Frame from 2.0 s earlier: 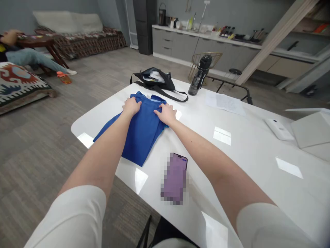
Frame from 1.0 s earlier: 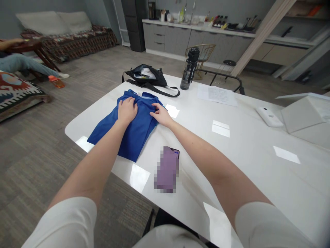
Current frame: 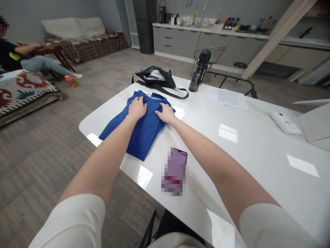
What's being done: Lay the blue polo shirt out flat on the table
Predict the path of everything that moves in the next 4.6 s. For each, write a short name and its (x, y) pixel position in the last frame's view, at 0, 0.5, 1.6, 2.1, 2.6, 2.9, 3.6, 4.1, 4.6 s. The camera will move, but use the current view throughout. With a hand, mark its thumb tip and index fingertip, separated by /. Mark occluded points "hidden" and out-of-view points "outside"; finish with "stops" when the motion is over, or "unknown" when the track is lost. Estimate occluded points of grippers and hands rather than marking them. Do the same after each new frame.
blue polo shirt: (144, 125) (140, 126) (161, 109) outside outside outside outside (317, 190) (329, 176)
left hand: (146, 104)/(143, 98) (133, 94)/(135, 93) (180, 74)/(174, 83) unknown
right hand: (156, 111)/(159, 104) (154, 104)/(155, 103) (159, 94)/(160, 92) unknown

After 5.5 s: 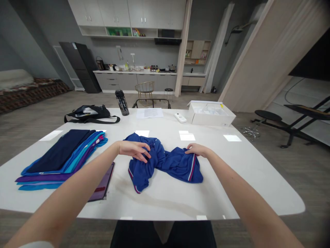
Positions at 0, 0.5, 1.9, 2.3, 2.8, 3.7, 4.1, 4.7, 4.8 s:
blue polo shirt: (161, 160) (161, 162) (156, 164) (156, 163) (160, 167) (180, 101) (210, 126) (162, 156) (162, 155)
left hand: (147, 154)/(150, 152) (161, 155)/(158, 153) (161, 172)/(162, 170) (150, 185)/(162, 183) (158, 153)/(147, 151) unknown
right hand: (184, 153)/(186, 150) (182, 164)/(180, 158) (192, 172)/(184, 161) (190, 165)/(188, 158) (188, 161)/(192, 155) unknown

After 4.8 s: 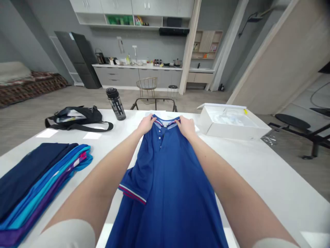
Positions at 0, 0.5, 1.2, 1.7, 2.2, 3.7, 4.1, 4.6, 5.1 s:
blue polo shirt: (168, 186) (168, 192) (166, 203) (166, 194) (167, 189) (166, 201) (162, 186) (163, 183) (165, 174)
left hand: (155, 118)/(155, 119) (155, 134)/(148, 132) (128, 147)/(128, 149) (135, 146)/(133, 145) (123, 136)/(121, 133) (125, 151)/(129, 145) (151, 134)/(154, 126) (155, 132)/(155, 131) (158, 123)/(158, 120)
right hand: (176, 120)/(180, 121) (181, 132)/(184, 129) (210, 152)/(211, 148) (212, 148)/(216, 149) (211, 145)/(213, 147) (198, 145)/(198, 140) (176, 133)/(172, 127) (171, 133)/(172, 132) (172, 125)/(172, 123)

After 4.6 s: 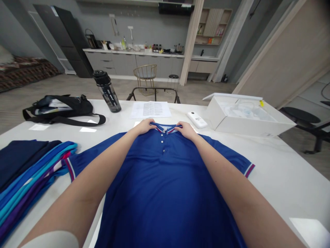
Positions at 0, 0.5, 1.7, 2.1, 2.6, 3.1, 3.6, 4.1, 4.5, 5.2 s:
blue polo shirt: (166, 186) (168, 175) (170, 191) (171, 195) (171, 208) (171, 207) (167, 185) (168, 185) (169, 208) outside
left hand: (156, 127)/(155, 125) (159, 116)/(159, 112) (107, 137)/(106, 135) (144, 147)/(145, 138) (147, 177)/(146, 163) (124, 159)/(128, 150) (157, 131)/(154, 123) (159, 128)/(156, 122) (155, 186)/(152, 169) outside
right hand: (175, 128)/(176, 127) (176, 118)/(175, 116) (228, 140)/(230, 138) (204, 145)/(204, 139) (192, 181)/(193, 165) (228, 157)/(227, 151) (182, 130)/(184, 122) (180, 125)/(182, 119) (180, 186)/(181, 170) outside

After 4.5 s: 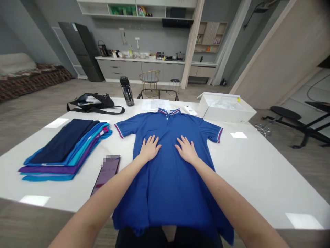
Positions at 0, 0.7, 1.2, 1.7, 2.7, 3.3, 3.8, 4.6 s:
blue polo shirt: (169, 157) (171, 168) (173, 174) (173, 169) (172, 168) (172, 165) (171, 172) (170, 171)
left hand: (160, 144)/(159, 137) (142, 234)/(148, 215) (145, 235)/(147, 222) (141, 235)/(147, 218) (133, 233)/(138, 225) (126, 223)/(121, 219) (104, 230)/(100, 226) (93, 242)/(103, 230)
right hand: (176, 144)/(177, 138) (197, 233)/(191, 217) (187, 243)/(186, 232) (186, 233)/(179, 223) (198, 231)/(196, 224) (214, 228)/(223, 226) (248, 247)/(254, 246) outside/(254, 241)

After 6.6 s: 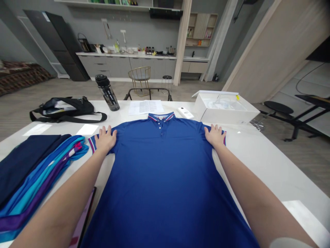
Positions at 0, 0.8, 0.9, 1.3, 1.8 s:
blue polo shirt: (163, 176) (164, 175) (163, 174) (166, 179) (164, 185)
left hand: (116, 131)/(111, 127) (200, 188)/(205, 183) (235, 229)/(239, 221) outside outside
right hand: (206, 127)/(213, 125) (218, 132)/(223, 130) (218, 133)/(222, 131) (217, 130)/(217, 130) (211, 109)/(212, 109)

